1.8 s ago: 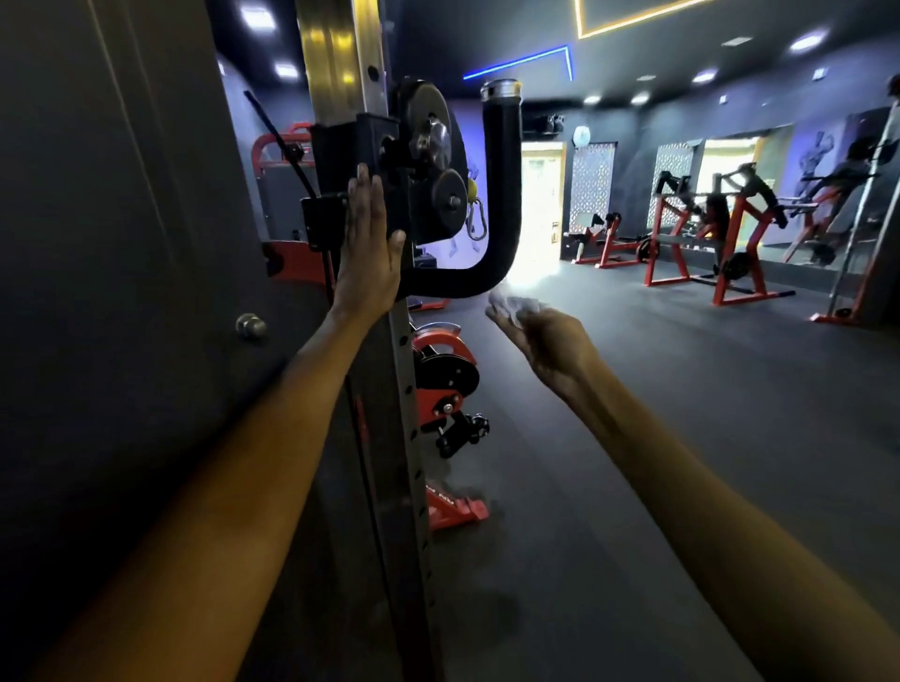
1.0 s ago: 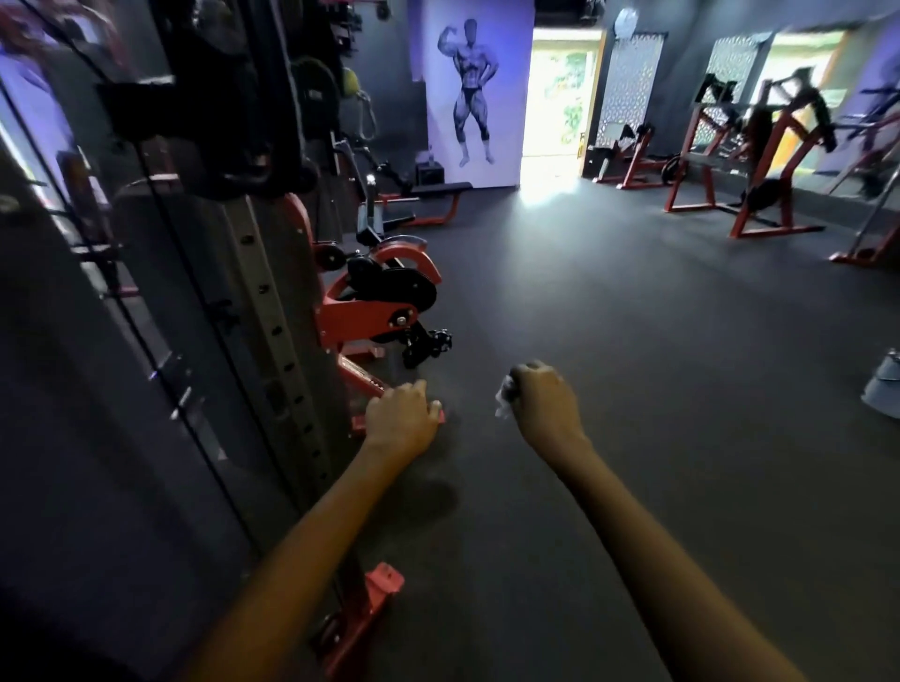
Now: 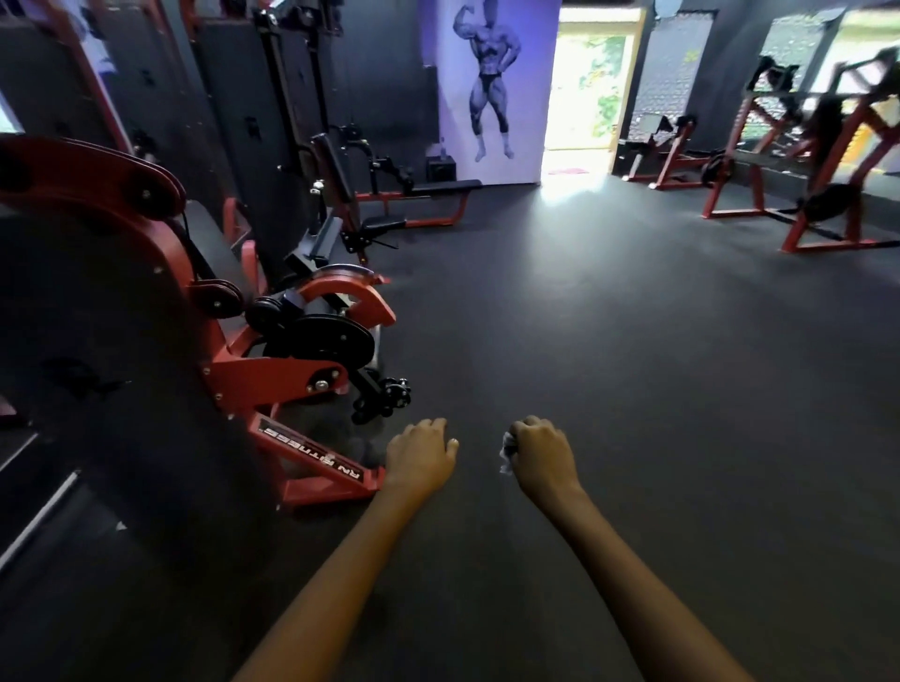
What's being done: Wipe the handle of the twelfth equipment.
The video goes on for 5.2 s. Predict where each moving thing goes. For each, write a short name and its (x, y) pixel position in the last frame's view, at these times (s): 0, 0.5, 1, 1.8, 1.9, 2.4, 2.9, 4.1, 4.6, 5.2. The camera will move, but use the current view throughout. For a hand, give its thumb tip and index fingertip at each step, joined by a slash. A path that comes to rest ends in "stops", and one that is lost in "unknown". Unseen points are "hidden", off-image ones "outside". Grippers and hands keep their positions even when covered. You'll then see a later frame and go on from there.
crumpled white wipe: (508, 451) (502, 289) (453, 225) (350, 212) (340, 215) hidden hidden (323, 202) (322, 203) hidden
left hand: (456, 428)/(445, 414) (473, 297)/(463, 299) (432, 232)/(424, 235) (336, 226)/(323, 224) (326, 228)/(312, 226) (312, 241)/(301, 247) stops
right hand: (515, 427)/(515, 430) (505, 277)/(506, 282) (452, 219)/(454, 222) (350, 214)/(353, 209) (343, 215)/(340, 216) (319, 216)/(316, 220) (320, 218)/(312, 217) (320, 204)/(316, 196) (322, 208)/(314, 202) (325, 226)/(312, 218)

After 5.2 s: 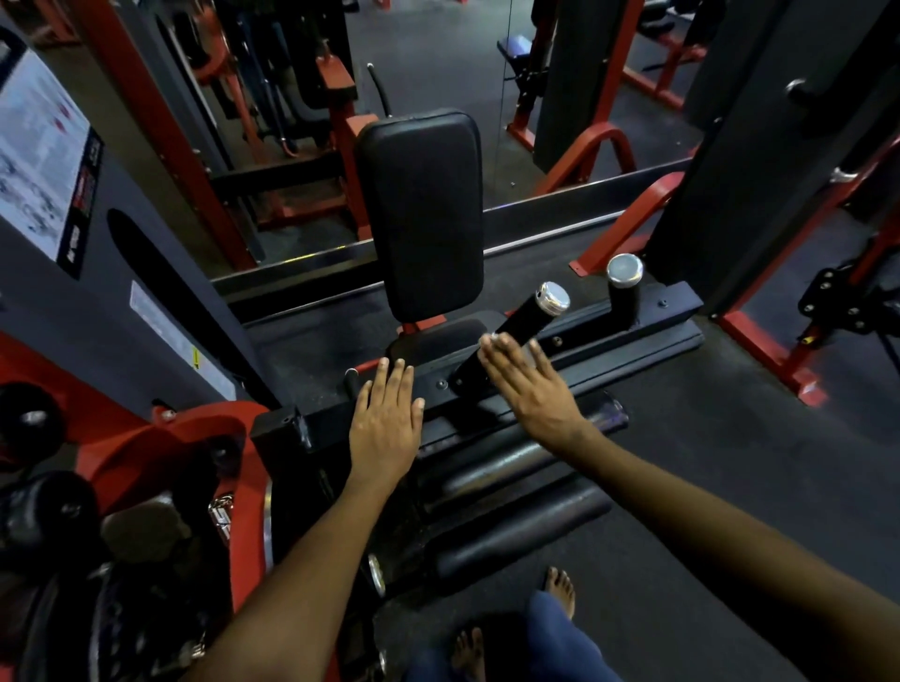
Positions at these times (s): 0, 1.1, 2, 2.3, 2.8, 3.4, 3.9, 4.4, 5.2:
crumpled white wipe: hidden hidden hidden hidden hidden (676, 304) (641, 299) (648, 339) (665, 272)
left hand: (415, 396)/(401, 373) (416, 396)/(402, 374) (415, 400)/(395, 373) (433, 414)/(398, 385) (436, 413)/(399, 385) (576, 373)/(553, 351) (553, 353)/(524, 336) (550, 351)/(525, 324) (549, 353)/(527, 319)
right hand: (504, 388)/(473, 353) (512, 374)/(506, 352) (525, 432)/(498, 394) (530, 436)/(497, 409) (605, 409)/(568, 377) (675, 313)/(665, 286) (651, 320)/(639, 281) (648, 341)/(630, 328) (692, 283)/(659, 273)

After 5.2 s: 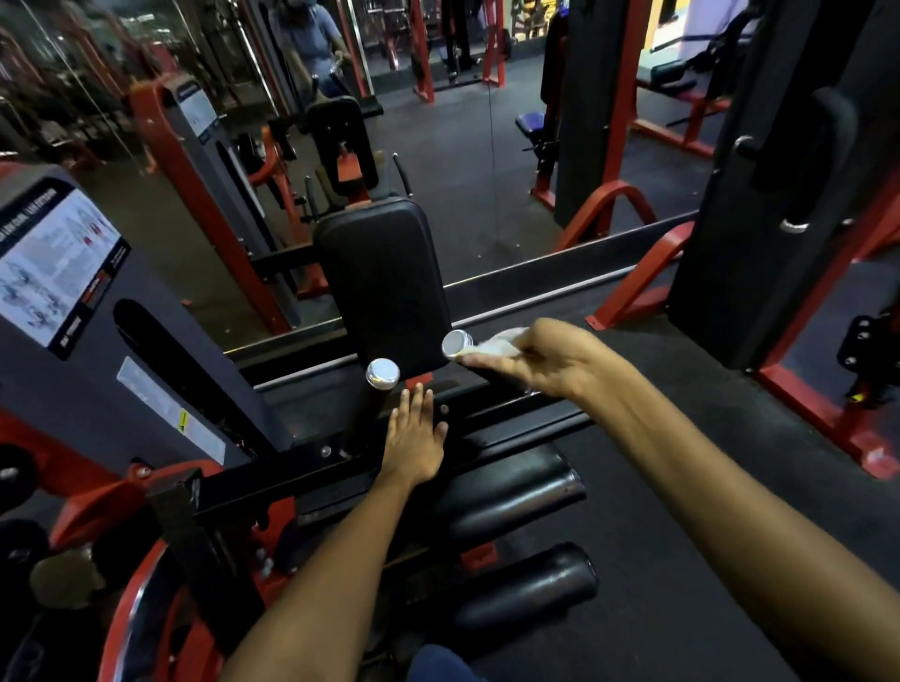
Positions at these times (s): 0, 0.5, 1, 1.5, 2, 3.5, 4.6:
crumpled white wipe: (499, 345) (473, 364) (493, 371) (481, 343) (482, 343) hidden (520, 392)
right hand: (523, 355)/(498, 346) (494, 375)/(480, 331) (500, 372)/(495, 349) (508, 365)/(489, 345) (506, 375)/(485, 346) (530, 384)/(514, 375) (523, 394)/(510, 384)

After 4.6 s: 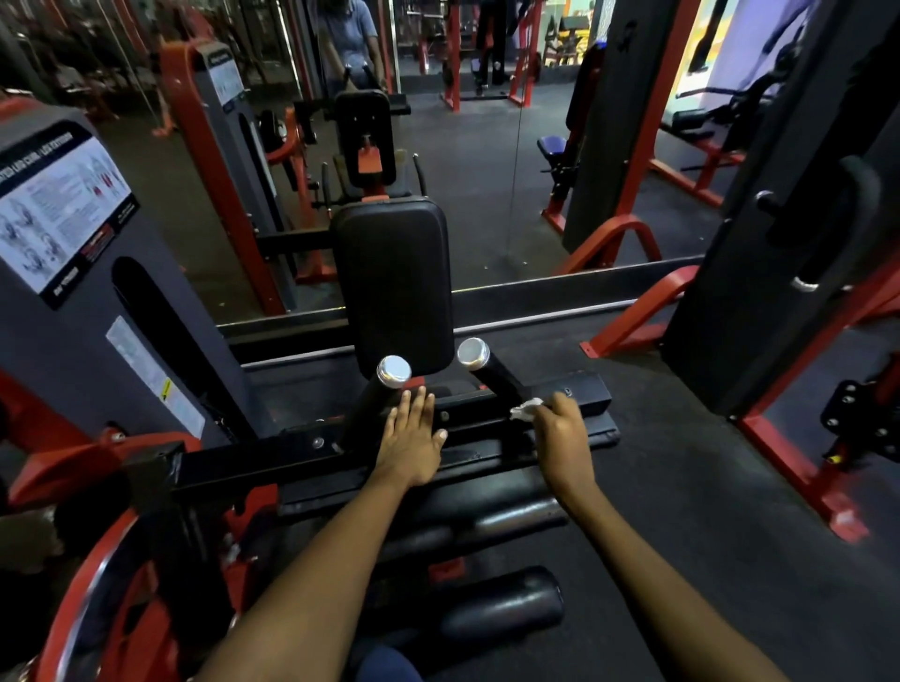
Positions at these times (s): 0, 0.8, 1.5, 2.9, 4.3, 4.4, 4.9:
crumpled white wipe: (526, 409) (527, 395) (528, 384) (488, 338) (579, 416) (613, 439) (869, 639)
left hand: (441, 427)/(425, 389) (439, 426)/(425, 389) (440, 426)/(426, 389) (441, 426)/(427, 389) (488, 449)/(477, 431) (519, 464)/(507, 441) (768, 639)/(736, 579)
right hand: (529, 412)/(517, 400) (491, 350)/(453, 346) (531, 406)/(526, 398) (506, 365)/(489, 339) (580, 422)/(586, 425) (621, 450)/(630, 454) (892, 669)/(893, 665)

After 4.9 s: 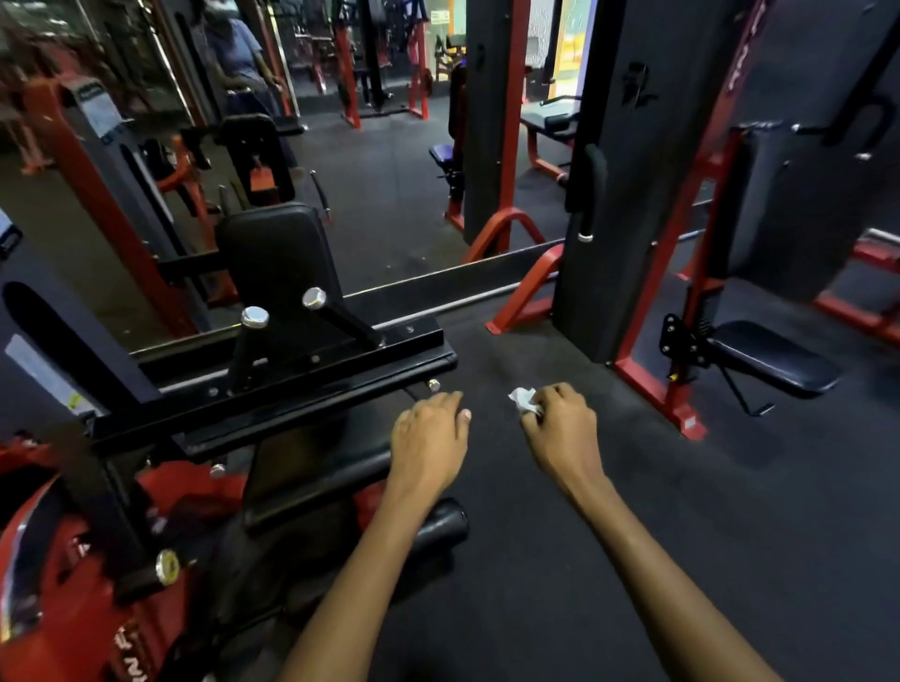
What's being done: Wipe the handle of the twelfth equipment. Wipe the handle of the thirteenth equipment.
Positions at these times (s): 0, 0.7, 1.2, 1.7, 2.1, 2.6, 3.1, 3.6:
crumpled white wipe: (525, 401) (582, 309) (496, 250) (409, 243) (336, 277) (273, 353) (215, 422) (210, 429)
left hand: (463, 405)/(459, 387) (543, 329)/(527, 320) (471, 265)/(460, 266) (398, 253)/(384, 257) (338, 285)/(327, 294) (286, 365)/(270, 379) (281, 437)/(270, 459) (282, 438)/(271, 460)
right hand: (533, 411)/(537, 411) (588, 304)/(589, 307) (501, 247)/(503, 251) (410, 239)/(411, 244) (338, 276)/(340, 279) (274, 347)/(271, 353) (219, 418)/(208, 427) (219, 421)/(204, 432)

